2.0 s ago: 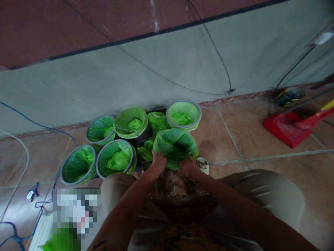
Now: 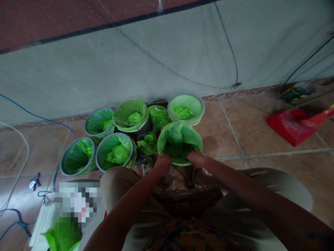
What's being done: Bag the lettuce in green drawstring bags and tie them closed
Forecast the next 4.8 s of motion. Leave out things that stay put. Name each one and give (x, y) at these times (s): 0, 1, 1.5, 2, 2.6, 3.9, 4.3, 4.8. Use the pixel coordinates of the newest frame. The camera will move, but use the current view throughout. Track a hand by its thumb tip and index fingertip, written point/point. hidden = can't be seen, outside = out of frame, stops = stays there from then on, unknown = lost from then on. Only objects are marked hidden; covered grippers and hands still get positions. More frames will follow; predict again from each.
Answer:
left hand: (169, 164)/(170, 164) (170, 161)/(170, 161) (165, 159)/(167, 157) (182, 168)/(183, 168) (167, 162)/(171, 157) (171, 162)/(172, 158) (171, 166)/(172, 166) (164, 150)/(167, 147)
right hand: (190, 164)/(186, 158) (186, 165)/(185, 165) (182, 167)/(180, 166) unknown

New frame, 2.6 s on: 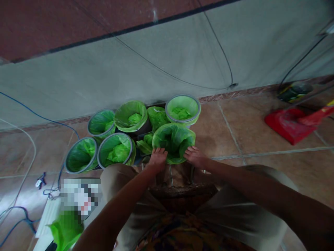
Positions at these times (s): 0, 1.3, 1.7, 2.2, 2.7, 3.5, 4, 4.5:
left hand: (164, 160)/(168, 156) (168, 160)/(169, 156) (168, 164)/(169, 164) (162, 148)/(165, 146) (174, 159)/(175, 159) (167, 164)/(171, 159) (164, 160)/(165, 163) (173, 165)/(174, 163)
right hand: (186, 159)/(186, 159) (184, 158)/(181, 159) (185, 160)/(182, 161) (184, 156)/(178, 150) (190, 154)/(189, 155) (188, 158)/(181, 158) (186, 154)/(186, 156) (183, 161)/(182, 162)

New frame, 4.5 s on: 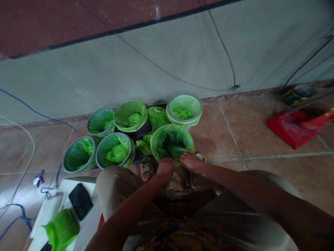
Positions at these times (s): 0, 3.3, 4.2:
left hand: (172, 166)/(174, 164) (163, 137)/(165, 132) (161, 126)/(162, 128)
right hand: (183, 163)/(182, 163) (178, 129)/(178, 129) unknown

